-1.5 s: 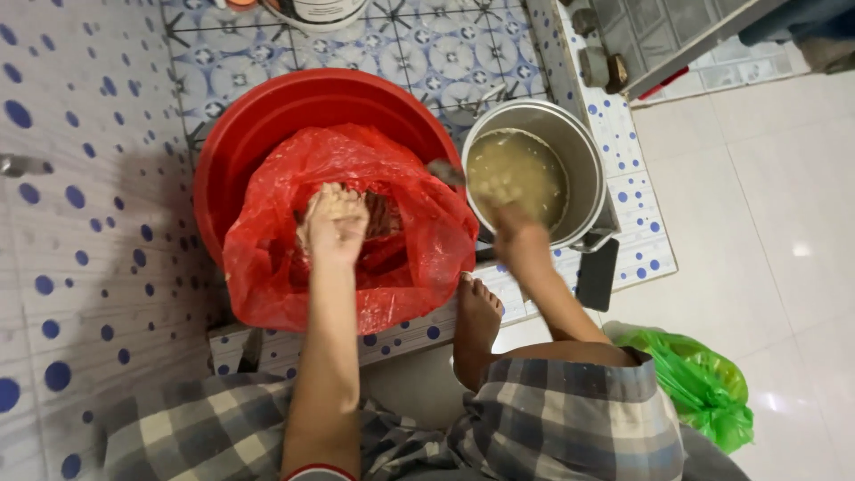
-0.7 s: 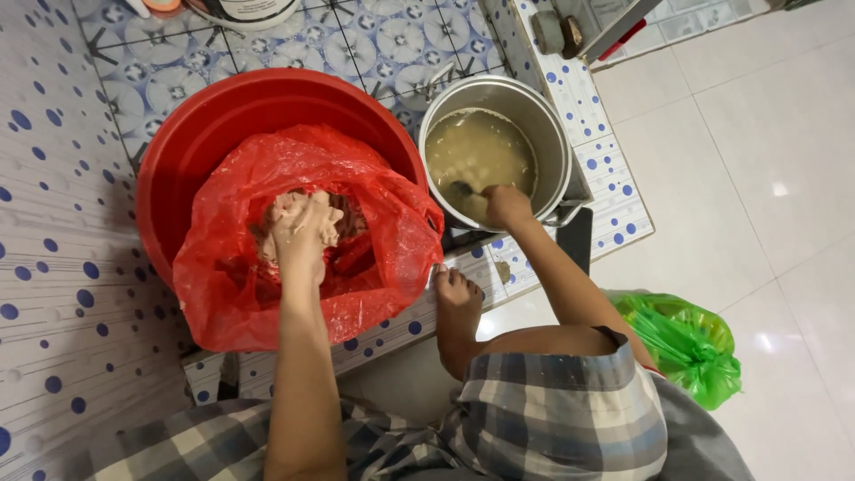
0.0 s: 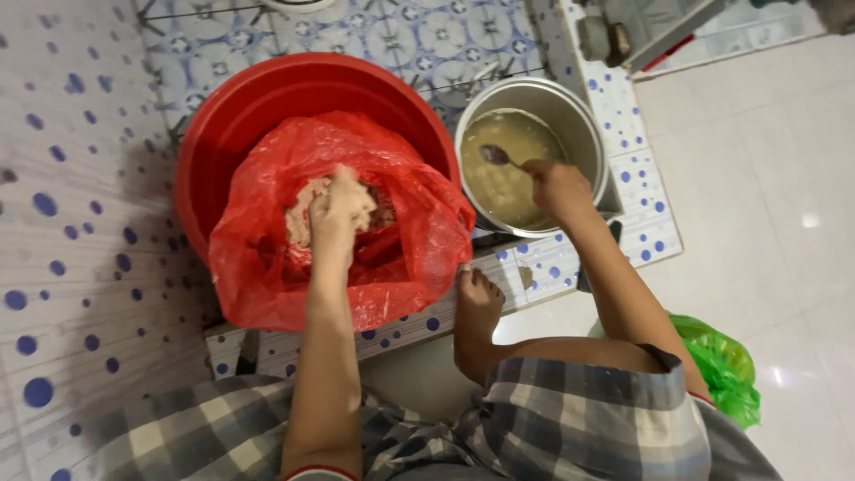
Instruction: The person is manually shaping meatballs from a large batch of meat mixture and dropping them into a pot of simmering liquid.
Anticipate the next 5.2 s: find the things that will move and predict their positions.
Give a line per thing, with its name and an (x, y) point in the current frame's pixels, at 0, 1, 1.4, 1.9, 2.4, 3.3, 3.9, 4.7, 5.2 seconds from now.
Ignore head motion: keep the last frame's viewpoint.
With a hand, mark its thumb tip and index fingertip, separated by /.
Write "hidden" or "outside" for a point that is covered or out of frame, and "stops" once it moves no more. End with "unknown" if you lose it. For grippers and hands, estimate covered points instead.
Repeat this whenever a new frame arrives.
metal spoon: (510, 162) (485, 173) (466, 177) (399, 189) (383, 203) (502, 186) (522, 175) (530, 183) (525, 186)
lump of pale meat paste: (334, 203) (356, 200) (355, 206) (361, 205) (358, 216) (339, 218) (341, 215) (329, 227) (332, 227)
small pale meatball: hidden hidden hidden hidden (356, 204) (488, 183) hidden hidden hidden
left hand: (340, 171)/(362, 190) (395, 207)/(377, 188) (400, 204)/(377, 211) (401, 210)/(386, 201) (386, 207)/(377, 207) (355, 221)/(355, 226) (356, 215)/(349, 209) (297, 226)/(309, 220) (322, 240)/(312, 228)
right hand: (538, 178)/(524, 170) (510, 194)/(504, 182) (496, 200)/(488, 187) (451, 213)/(425, 202) (434, 229)/(408, 216) (517, 204)/(513, 195) (537, 198)/(533, 186) (547, 201)/(545, 192) (542, 205)/(539, 196)

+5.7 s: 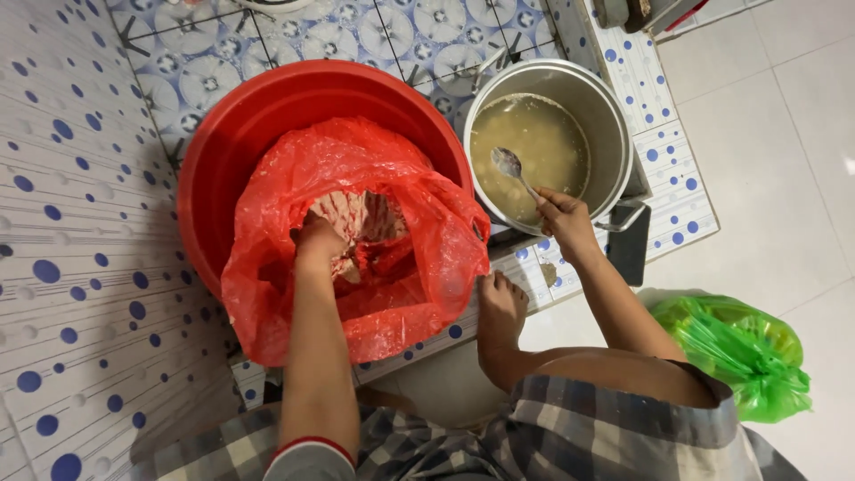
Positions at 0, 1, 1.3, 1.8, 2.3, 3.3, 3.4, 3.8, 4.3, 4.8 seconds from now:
metal spoon: (521, 180) (554, 162) (546, 165) (538, 171) (537, 171) (535, 171) (536, 172) (536, 172) (537, 173) (515, 164)
lump of pale meat paste: (334, 224) (324, 211) (334, 212) (338, 210) (340, 209) (330, 200) (330, 198) (331, 200) (320, 193) (325, 191)
left hand: (338, 243)/(324, 229) (326, 187)/(308, 190) (329, 181)/(321, 188) (357, 191)/(337, 183) (351, 186)/(352, 189) (353, 187)/(350, 191) (361, 185)/(350, 180) (357, 184)/(349, 196) (351, 183)/(341, 183) (351, 171)/(345, 183)
right hand: (541, 199)/(538, 190) (569, 188)/(566, 174) (562, 190)/(558, 177) (555, 193)/(551, 181) (555, 194)/(552, 182) (553, 196)/(549, 184) (552, 197)/(549, 184) (555, 197)/(551, 185) (555, 198)/(552, 186) (540, 191)/(535, 176)

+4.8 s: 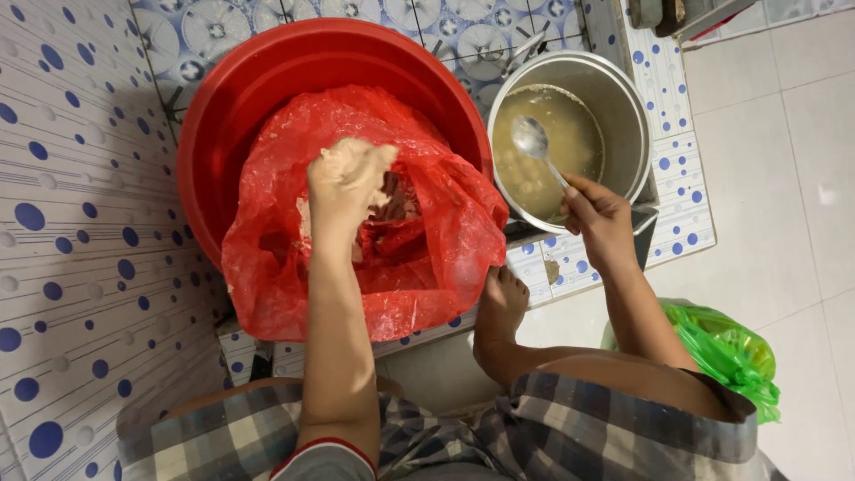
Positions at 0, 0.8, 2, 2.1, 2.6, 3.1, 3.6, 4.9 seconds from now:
metal spoon: (546, 160) (442, 180) (540, 161) (524, 176) (563, 158) (545, 160) (536, 170) (537, 174)
lump of pale meat paste: (353, 167) (398, 191) (340, 197) (338, 199) (339, 195) (365, 200) (367, 193) (377, 196)
left hand: (383, 148)/(374, 161) (428, 185)/(419, 189) (363, 216)/(336, 198) (362, 224)/(337, 204) (352, 212)/(341, 210) (351, 173)/(361, 191) (391, 182)/(364, 172) (387, 172)/(382, 194)
right hand: (569, 191)/(565, 175) (490, 212)/(467, 193) (556, 183)/(549, 172) (549, 190)/(539, 180) (579, 179)/(576, 171) (564, 183)/(556, 173) (559, 189)/(548, 179) (560, 203)/(550, 185)

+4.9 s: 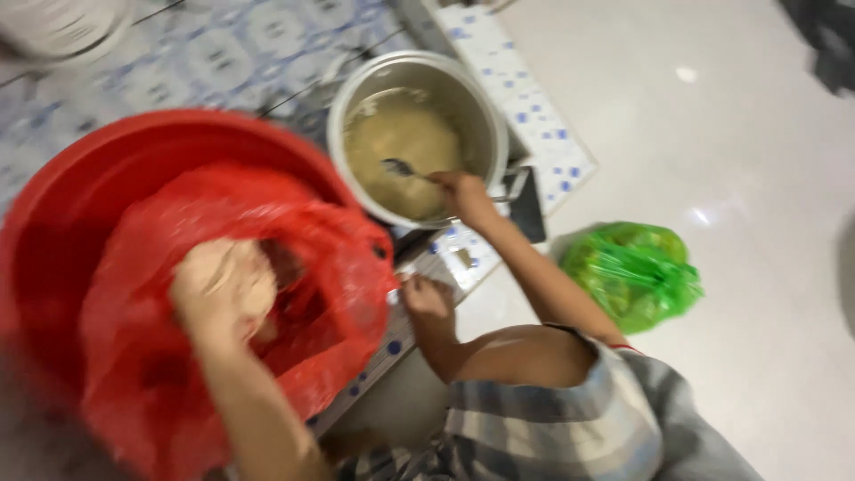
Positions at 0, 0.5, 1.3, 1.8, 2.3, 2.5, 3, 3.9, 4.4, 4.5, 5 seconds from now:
metal spoon: (413, 174) (426, 157) (422, 155) (418, 151) (313, 256) (287, 256) (317, 262) (344, 243) (356, 206) (348, 200) (283, 237)
lump of pale meat paste: (238, 274) (245, 270) (255, 265) (254, 257) (215, 258) (222, 269) (219, 260) (241, 251) (255, 243) (260, 244) (266, 258)
right hand: (445, 192)/(430, 179) (431, 180)/(430, 182) (435, 187)/(435, 182) (434, 178)/(434, 183) (355, 247)/(338, 249) (316, 256)/(311, 258) (342, 272)/(346, 279) (392, 247)/(374, 242) (397, 223)/(381, 218) (393, 218)/(376, 213) (338, 244)/(315, 238)

